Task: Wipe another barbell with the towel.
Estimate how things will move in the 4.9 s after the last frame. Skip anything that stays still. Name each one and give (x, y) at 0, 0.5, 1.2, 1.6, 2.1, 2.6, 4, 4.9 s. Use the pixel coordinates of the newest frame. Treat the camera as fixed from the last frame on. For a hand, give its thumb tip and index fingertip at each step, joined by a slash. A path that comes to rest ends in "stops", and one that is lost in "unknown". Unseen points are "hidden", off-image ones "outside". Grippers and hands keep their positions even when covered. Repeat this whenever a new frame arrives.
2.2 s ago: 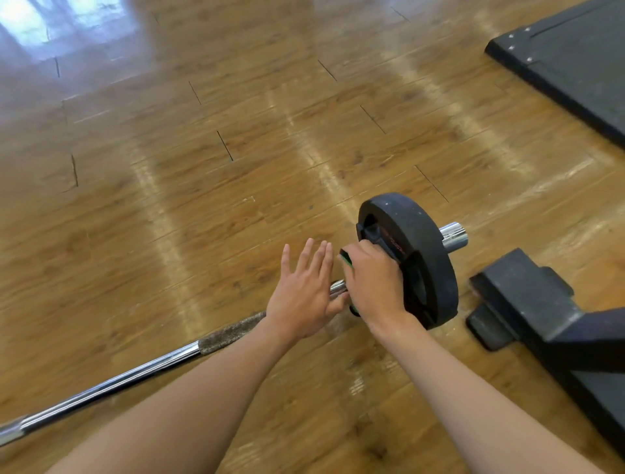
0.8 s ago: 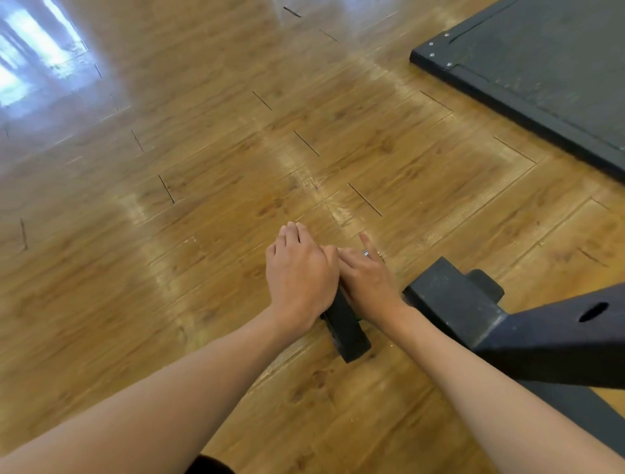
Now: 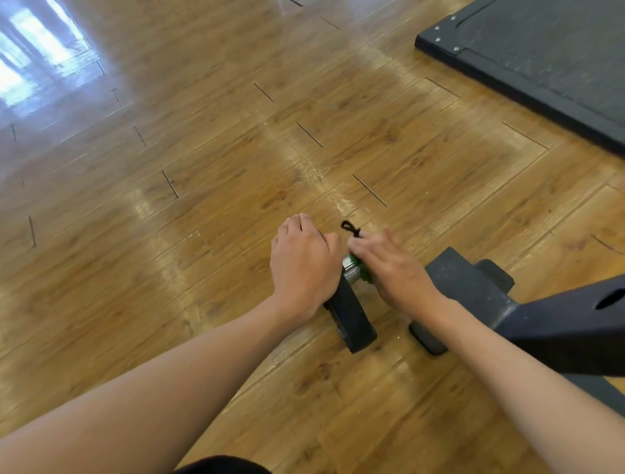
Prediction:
green towel with black trim: (362, 264) (361, 260) (367, 269) (370, 275) (366, 263) (355, 265) (364, 289) (361, 244)
left hand: (321, 231)/(306, 220) (321, 227)/(311, 229) (312, 230)/(308, 235) (305, 229)/(306, 235) (318, 232)/(310, 228) (320, 228)/(311, 226) (319, 229)/(315, 232) (324, 235)/(316, 233)
right hand: (376, 267)/(356, 244) (375, 259)/(358, 242) (336, 271)/(324, 255) (357, 227)/(360, 241) (373, 230)/(373, 248) (364, 270)/(351, 248) (345, 247)/(348, 255) (347, 255)/(352, 251)

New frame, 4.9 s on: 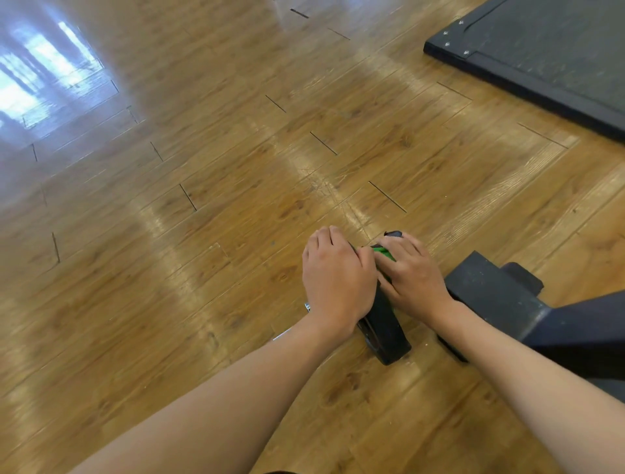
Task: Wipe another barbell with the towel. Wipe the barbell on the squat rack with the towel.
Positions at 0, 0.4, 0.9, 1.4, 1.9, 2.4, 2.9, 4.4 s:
green towel with black trim: (386, 252) (394, 248) (400, 251) (393, 261) (316, 207) outside hidden hidden
left hand: (353, 245)/(343, 242) (351, 243)/(341, 238) (354, 246)/(341, 241) (356, 254)/(341, 227) (227, 288)/(222, 235) outside unknown
right hand: (373, 263)/(376, 259) (372, 268)/(370, 263) (370, 262)/(370, 259) (399, 232)/(399, 248) (313, 165)/(320, 193) outside unknown

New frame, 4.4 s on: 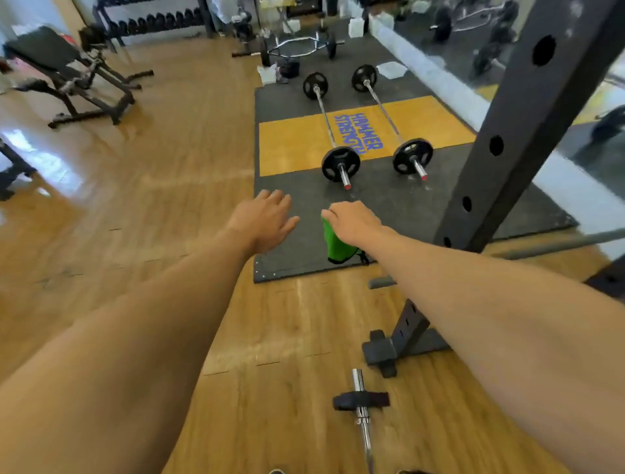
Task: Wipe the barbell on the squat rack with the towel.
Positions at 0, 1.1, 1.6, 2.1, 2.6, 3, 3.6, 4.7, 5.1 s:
green towel with black trim: (339, 244) (400, 172) (473, 136) (540, 137) (604, 79) outside outside outside outside
left hand: (294, 216)/(282, 200) (391, 141)/(399, 134) (477, 96)/(491, 91) (553, 101)/(564, 103) outside outside outside outside outside
right hand: (326, 208)/(336, 226) (413, 142)/(414, 158) (495, 111)/(486, 128) (570, 117)/(557, 128) outside outside outside outside outside

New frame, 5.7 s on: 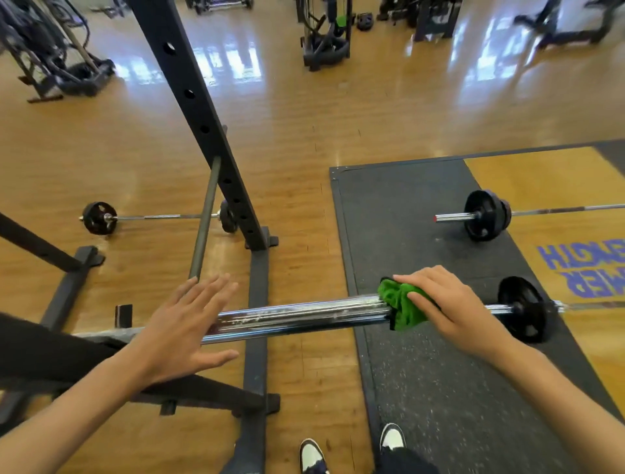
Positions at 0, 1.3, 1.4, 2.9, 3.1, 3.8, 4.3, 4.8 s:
green towel with black trim: (402, 303) (398, 306) (390, 299) (379, 307) (401, 303) (393, 309) (400, 312) (393, 306)
left hand: (239, 351)/(235, 286) (228, 356)/(219, 320) (229, 355)/(219, 321) (249, 347)/(242, 292) (247, 347)/(242, 300) (248, 340)/(232, 316) stops
right hand: (411, 292)/(393, 275) (398, 301)/(396, 284) (397, 281)/(393, 285) (369, 294)/(369, 277) (406, 290)/(401, 289) (391, 274)/(400, 291) (394, 274)/(406, 292) (395, 296)/(395, 295)

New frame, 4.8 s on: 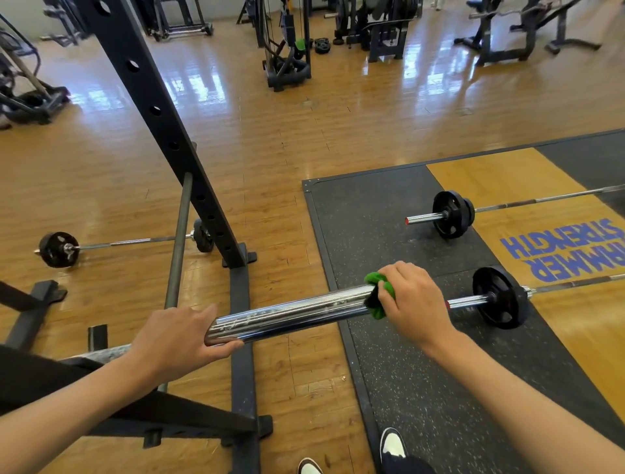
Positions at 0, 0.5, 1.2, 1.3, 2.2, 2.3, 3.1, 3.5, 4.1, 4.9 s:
green towel with black trim: (381, 294) (366, 298) (348, 304) (359, 299) (369, 286) (360, 292) (349, 303) (372, 292) (346, 300) (351, 287)
left hand: (237, 347)/(218, 324) (236, 349)/(218, 324) (227, 327)/(214, 324) (223, 324)/(214, 324) (221, 319)/(210, 328) (222, 319)/(211, 327) (222, 317)/(209, 327) (223, 315)/(208, 327) (223, 316)/(209, 328) (218, 318)/(209, 327)
right hand: (381, 284)/(381, 285) (363, 296)/(361, 286) (346, 299)/(342, 280) (362, 295)/(357, 281) (372, 265)/(380, 284) (358, 264)/(371, 281) (338, 268)/(352, 287) (374, 281)/(374, 286) (347, 294)/(349, 291) (355, 265)/(366, 285)

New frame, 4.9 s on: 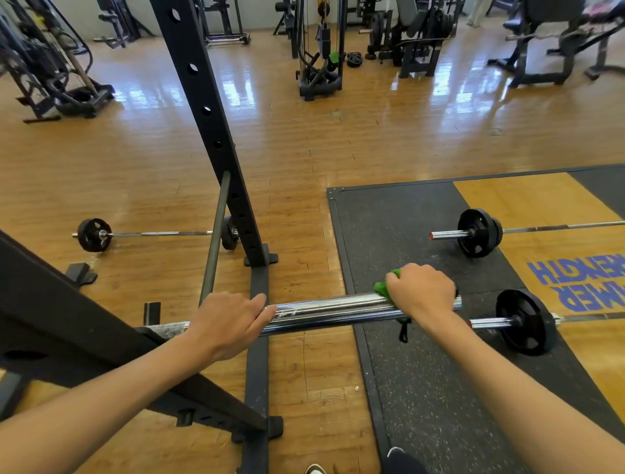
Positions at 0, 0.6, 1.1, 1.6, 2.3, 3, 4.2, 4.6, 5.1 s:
green towel with black trim: (393, 290) (412, 290) (379, 302) (316, 308) (275, 301) (407, 298) (418, 301) (397, 300) (358, 303)
left hand: (272, 304)/(256, 314) (274, 303)/(256, 316) (277, 304)/(256, 314) (266, 303)/(250, 316) (254, 298)/(242, 309) (274, 319)/(241, 321) (284, 328)/(243, 322) stops
right hand: (397, 269)/(408, 289) (417, 269)/(421, 290) (384, 294)/(383, 297) (319, 299)/(324, 303) (284, 272)/(291, 299) (412, 292)/(407, 286) (413, 312)/(420, 279) (398, 285)/(405, 289) (359, 279)/(372, 303)

